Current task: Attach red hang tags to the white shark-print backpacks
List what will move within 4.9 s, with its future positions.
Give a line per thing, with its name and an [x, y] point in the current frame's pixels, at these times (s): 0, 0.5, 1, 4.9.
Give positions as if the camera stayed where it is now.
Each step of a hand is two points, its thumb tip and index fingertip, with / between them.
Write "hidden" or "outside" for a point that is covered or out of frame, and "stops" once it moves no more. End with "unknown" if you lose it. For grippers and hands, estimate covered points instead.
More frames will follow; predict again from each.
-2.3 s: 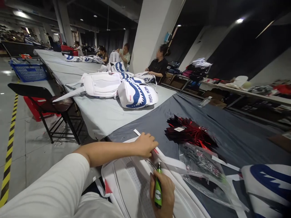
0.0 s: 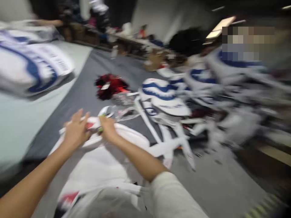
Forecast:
green-handled tool: hidden hidden [99, 125] [156, 80]

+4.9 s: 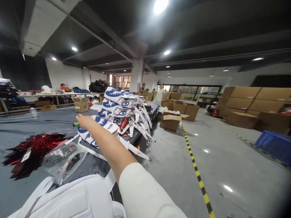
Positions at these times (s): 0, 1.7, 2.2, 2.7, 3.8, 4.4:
green-handled tool: [77, 124] hidden outside outside outside outside

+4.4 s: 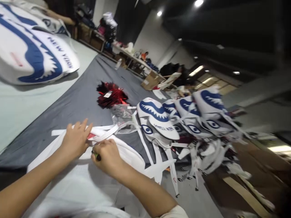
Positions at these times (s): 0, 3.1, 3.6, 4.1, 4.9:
white backpack with red patches: [86, 179] [86, 141] [86, 142] [90, 145] [92, 174]
left hand: [88, 139]/[93, 123] [99, 134]/[99, 125] [98, 135]/[100, 125] [96, 133]/[99, 124] [89, 137]/[94, 122]

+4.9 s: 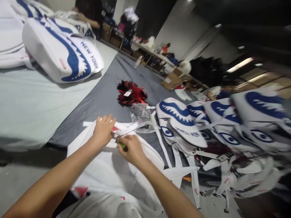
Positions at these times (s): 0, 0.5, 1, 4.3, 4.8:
white backpack with red patches: [114, 165] [112, 156] [106, 148] hidden hidden

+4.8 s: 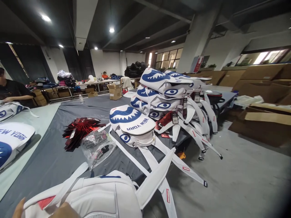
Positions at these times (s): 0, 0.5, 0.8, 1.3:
green-handled tool: hidden [55, 215] outside outside

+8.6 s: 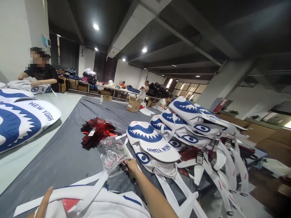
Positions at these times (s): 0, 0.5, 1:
slim black tool: hidden [130, 172] [134, 166]
right hand: [123, 160]/[124, 162] [126, 161]/[128, 165] [128, 166]/[127, 166]

